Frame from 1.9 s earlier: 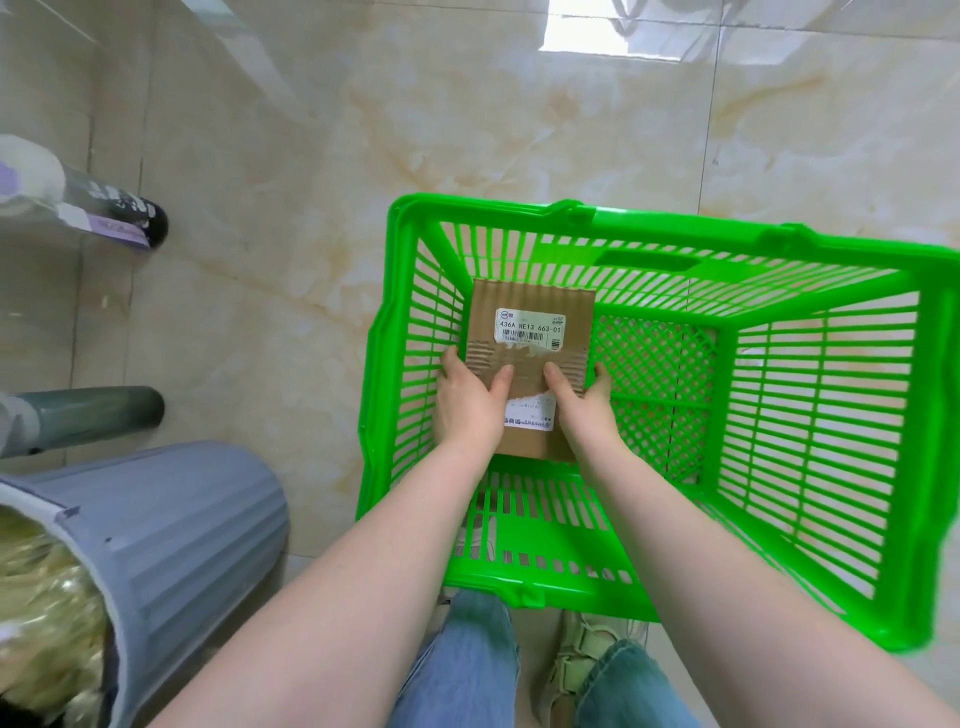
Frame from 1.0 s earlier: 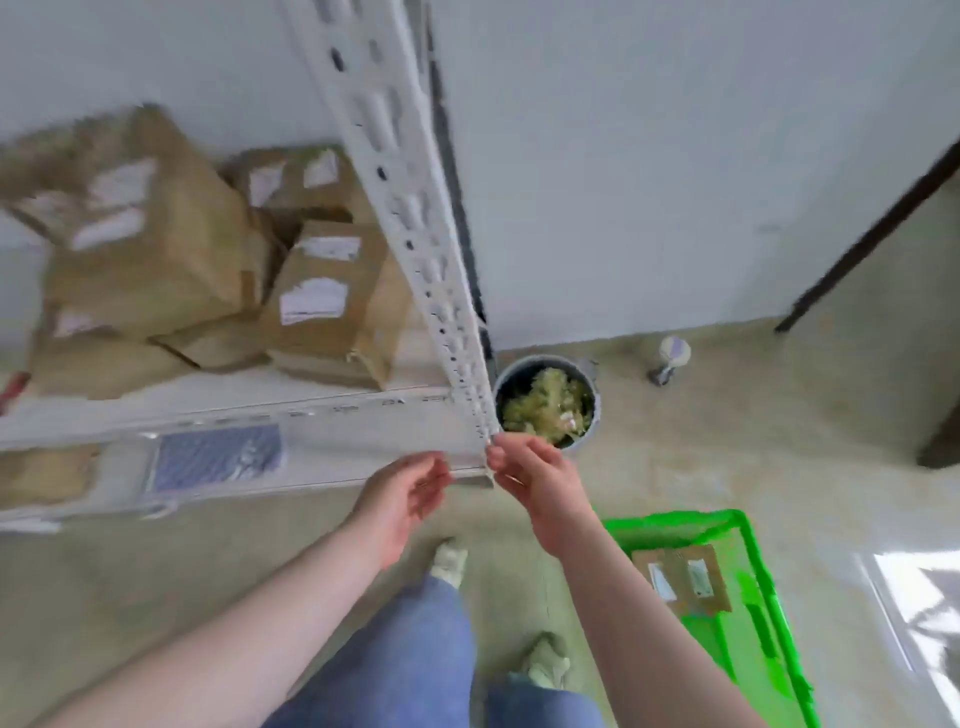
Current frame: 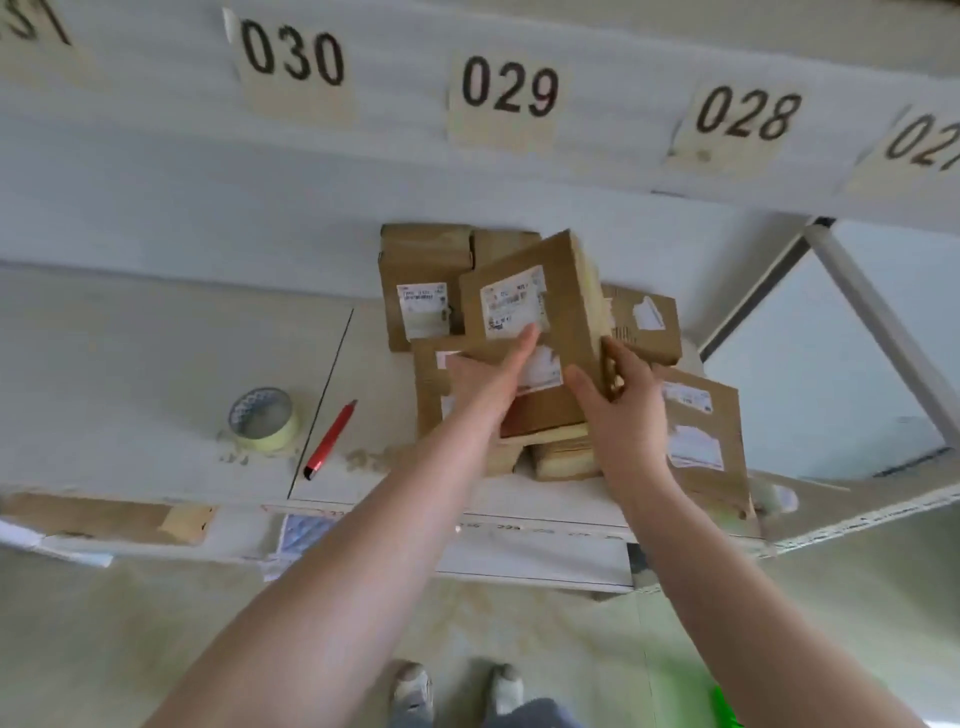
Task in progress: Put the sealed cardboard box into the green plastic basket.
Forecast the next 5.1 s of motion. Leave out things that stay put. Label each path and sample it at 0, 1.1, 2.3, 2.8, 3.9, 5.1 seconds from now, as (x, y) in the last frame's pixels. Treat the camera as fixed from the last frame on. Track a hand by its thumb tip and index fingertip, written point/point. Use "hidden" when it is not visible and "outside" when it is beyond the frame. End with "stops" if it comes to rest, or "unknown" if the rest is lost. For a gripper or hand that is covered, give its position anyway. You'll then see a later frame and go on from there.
cardboard box with a small hole: (535, 333) (74, 334) (143, 391) stops
roll of clear tape: (264, 419) (264, 419) (147, 356) (142, 368) (193, 390) (268, 419)
left hand: (543, 315)/(497, 344) outside/(73, 351) (55, 329)/(95, 313) (39, 329)/outside (94, 368)/(81, 375) (91, 364)/(103, 394)
right hand: (571, 360)/(595, 339) (87, 329)/(126, 352) (116, 358)/(97, 362) (89, 345)/(95, 359) (125, 352)/(142, 353) (185, 374)/(237, 401)

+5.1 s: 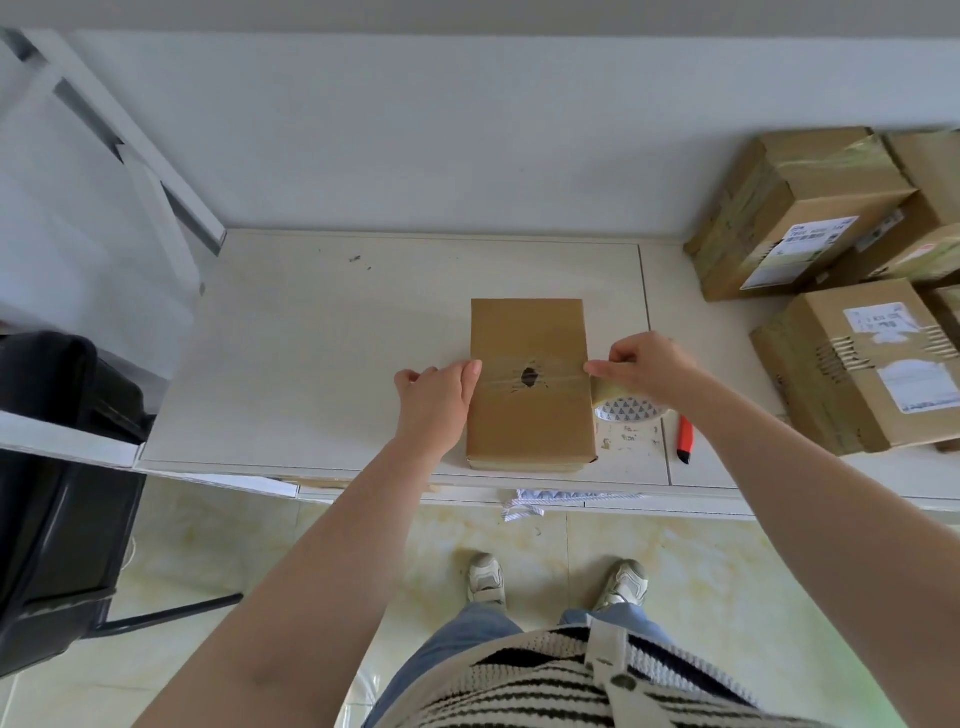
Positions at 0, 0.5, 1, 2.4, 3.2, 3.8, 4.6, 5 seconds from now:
cardboard box with a small hole: (530, 383) (530, 383) (536, 383) (511, 376) (530, 375) (507, 378) (509, 374) (528, 368)
roll of clear tape: (630, 399) (631, 405) (632, 405) (604, 392) (611, 363) (538, 364) (600, 395) (612, 367)
left hand: (463, 356)/(469, 386) (467, 379)/(444, 421) (562, 347)/(536, 292) (535, 356)/(473, 312) (536, 344)/(492, 322) (470, 347)/(486, 359) (509, 336)/(447, 311) (516, 341)/(482, 335)
right hand: (580, 363)/(618, 386) (575, 368)/(619, 392) (575, 368)/(625, 387) (577, 348)/(610, 383) (559, 327)/(603, 339) (482, 324)/(529, 340) (546, 358)/(586, 377) (544, 333)/(595, 348)

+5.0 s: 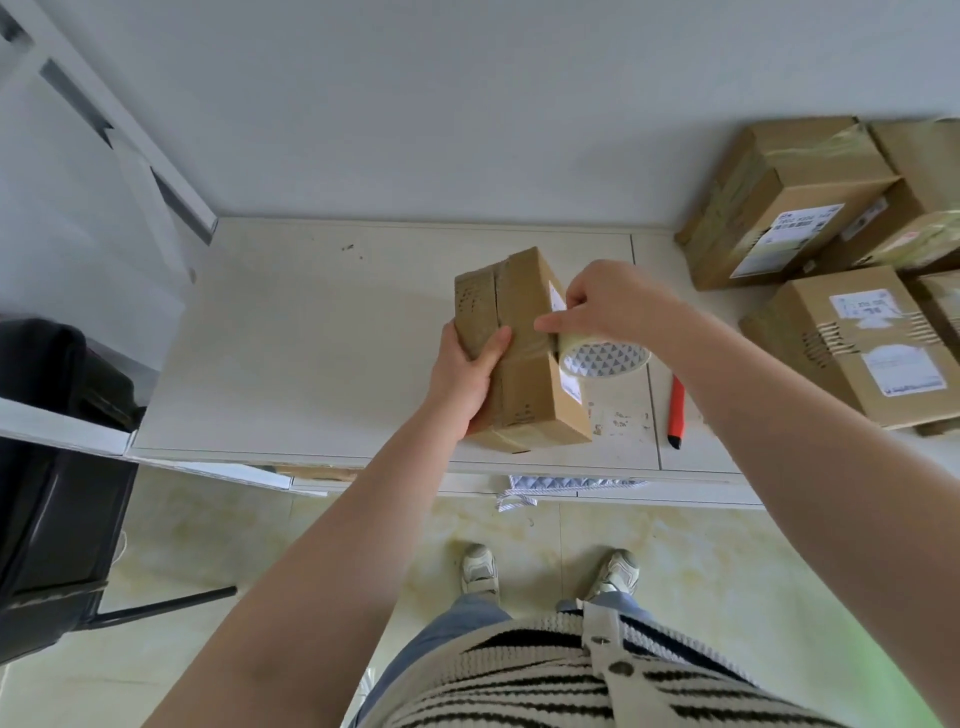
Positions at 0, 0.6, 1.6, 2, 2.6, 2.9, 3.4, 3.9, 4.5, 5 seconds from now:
cardboard box with a small hole: (521, 353) (503, 352) (468, 364) (472, 363) (469, 361) (473, 360) (474, 360) (505, 352) (482, 354) (463, 358)
roll of clear tape: (603, 351) (559, 352) (548, 349) (570, 370) (566, 380) (565, 378) (577, 370) (602, 342) (561, 330) (513, 338)
left hand: (508, 325)/(475, 321) (504, 323)/(441, 298) (407, 337)/(421, 381) (411, 338)/(427, 379) (503, 339)/(429, 299) (534, 356)/(424, 295) (544, 358)/(423, 297) (557, 340)/(441, 300) (469, 319)/(454, 323) (423, 319)/(418, 323)
right hand: (536, 318)/(586, 332) (519, 304)/(562, 331) (493, 323)/(538, 334) (516, 348)/(561, 356) (518, 348)/(556, 366) (545, 341)/(554, 363) (573, 328)/(567, 351) (576, 304)/(586, 323) (498, 297)/(553, 304) (449, 305)/(489, 300)

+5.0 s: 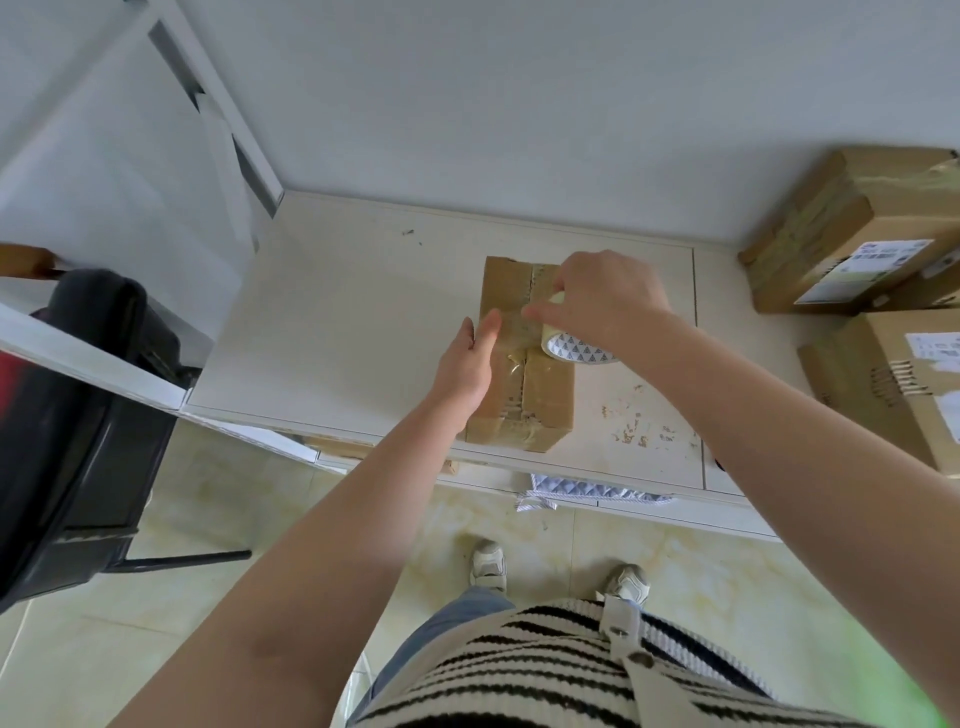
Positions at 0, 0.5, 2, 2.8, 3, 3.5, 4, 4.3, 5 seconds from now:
cardboard box with a small hole: (522, 354) (526, 353) (575, 351) (547, 373) (547, 375) (554, 376) (548, 375) (539, 372) (541, 370)
roll of clear tape: (581, 339) (610, 369) (654, 347) (655, 381) (646, 397) (650, 402) (647, 404) (639, 399) (652, 403)
left hand: (490, 311)/(479, 315) (489, 314)/(504, 332) (561, 323)/(499, 292) (501, 337)/(488, 343) (499, 337)/(486, 337) (569, 342)/(543, 286) (573, 350)/(552, 297) (593, 364)/(536, 291) (605, 365)/(571, 314)
right hand: (522, 300)/(560, 299) (554, 327)/(600, 348) (613, 300)/(649, 324) (591, 347)/(644, 362) (587, 362)/(631, 381) (587, 364)/(633, 383) (585, 361)/(628, 385) (606, 359)/(629, 386) (613, 375)/(636, 393)

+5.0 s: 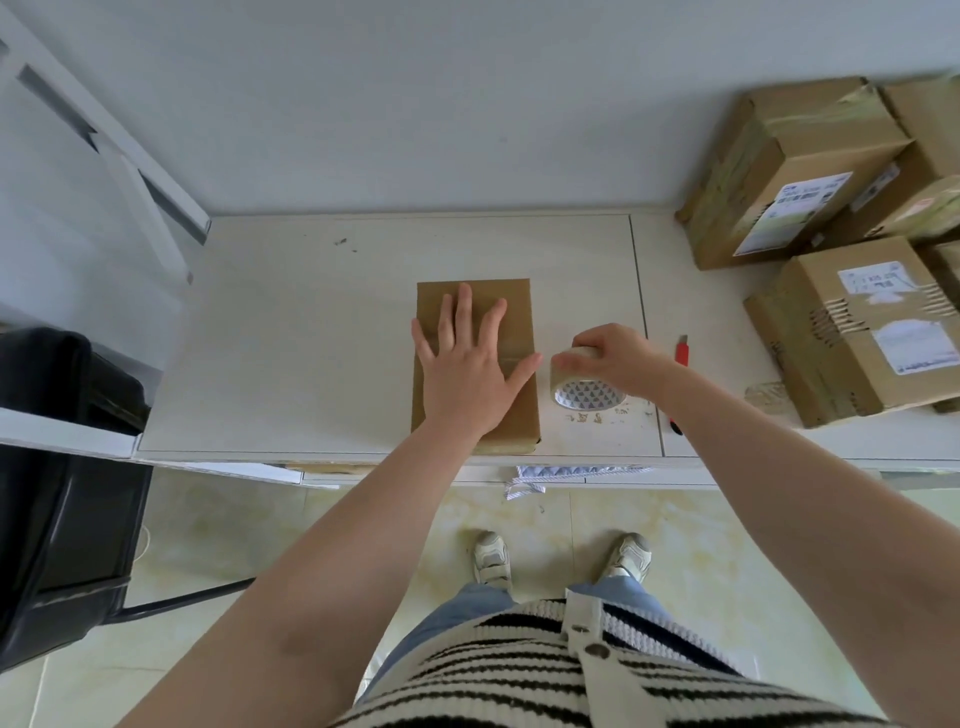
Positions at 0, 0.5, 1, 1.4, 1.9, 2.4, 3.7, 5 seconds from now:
roll of clear tape: (588, 381) (570, 383) (568, 386) (568, 386) (566, 390) (567, 391) (598, 410) (574, 397)
red utility knife: (681, 363) (681, 363) (682, 359) (574, 366) (594, 398) (588, 394) (643, 388) (643, 388)
left hand: (536, 351)/(499, 303) (533, 353)/(496, 299) (533, 353)/(496, 300) (531, 353)/(496, 297) (533, 355)/(497, 298) (531, 355)/(497, 298) (530, 357)/(497, 298) (574, 346)/(547, 309)
right hand: (551, 358)/(577, 372) (555, 355)/(573, 359) (680, 373)/(683, 380) (556, 347)/(560, 369) (577, 379)/(575, 397) (576, 368)/(577, 391) (583, 374)/(579, 373) (591, 353)/(589, 368)

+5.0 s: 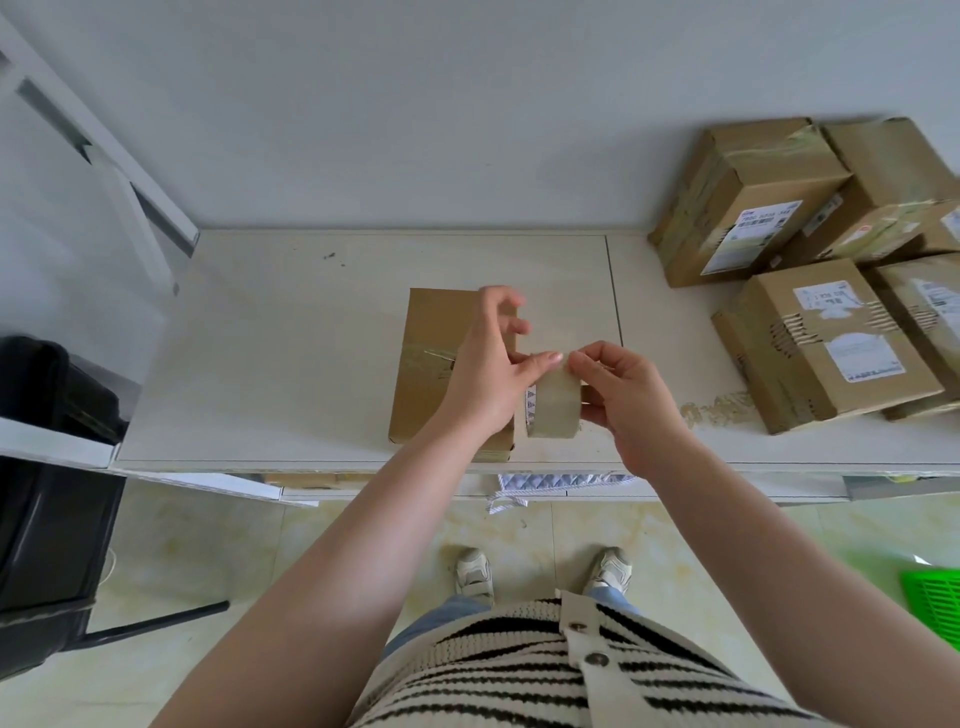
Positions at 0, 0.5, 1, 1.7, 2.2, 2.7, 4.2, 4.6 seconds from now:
cardboard box with a small hole: (454, 371) (454, 371) (454, 371) (454, 371) (458, 373) (463, 371) (446, 343) (548, 346)
roll of clear tape: (555, 401) (550, 376) (561, 359) (592, 382) (582, 372) (582, 372) (582, 372) hidden
left hand: (554, 352)/(529, 317) (553, 352)/(550, 347) (539, 315)/(541, 326) (569, 358)/(563, 326) (437, 362)/(409, 370) (446, 358)/(386, 324) (388, 333)/(429, 339) (523, 317)/(521, 323)
right hand: (570, 358)/(569, 372) (561, 354)/(563, 366) (595, 330)/(583, 319) (615, 367)/(608, 375) (528, 365)/(527, 340) (507, 349)/(499, 373) (476, 329)/(471, 348) (573, 343)/(576, 341)

